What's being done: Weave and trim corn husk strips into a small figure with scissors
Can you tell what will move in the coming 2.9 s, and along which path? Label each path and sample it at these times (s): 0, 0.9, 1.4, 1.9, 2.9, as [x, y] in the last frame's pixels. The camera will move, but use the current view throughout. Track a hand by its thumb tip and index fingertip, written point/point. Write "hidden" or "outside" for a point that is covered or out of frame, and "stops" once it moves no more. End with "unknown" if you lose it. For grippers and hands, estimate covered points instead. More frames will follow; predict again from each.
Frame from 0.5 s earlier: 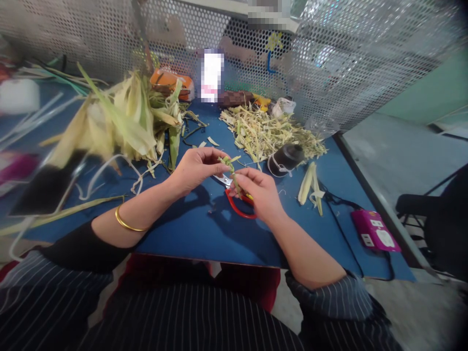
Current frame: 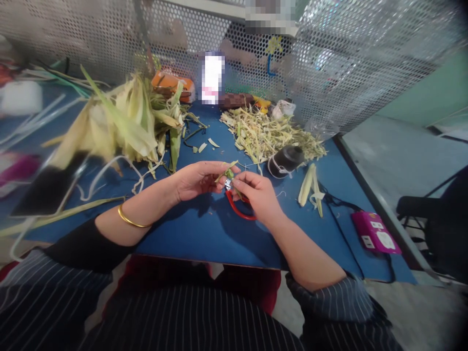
small woven corn husk figure: [230, 174] [228, 172] [225, 171] [227, 171] [243, 153]
left hand: [231, 167]/[237, 172] [228, 168]/[234, 171] [227, 155]/[229, 176] [231, 166]/[222, 176] [214, 146]/[213, 150]
right hand: [232, 181]/[234, 186] [230, 180]/[232, 188] [231, 179]/[234, 187] [231, 180]/[230, 185] [244, 147]/[249, 156]

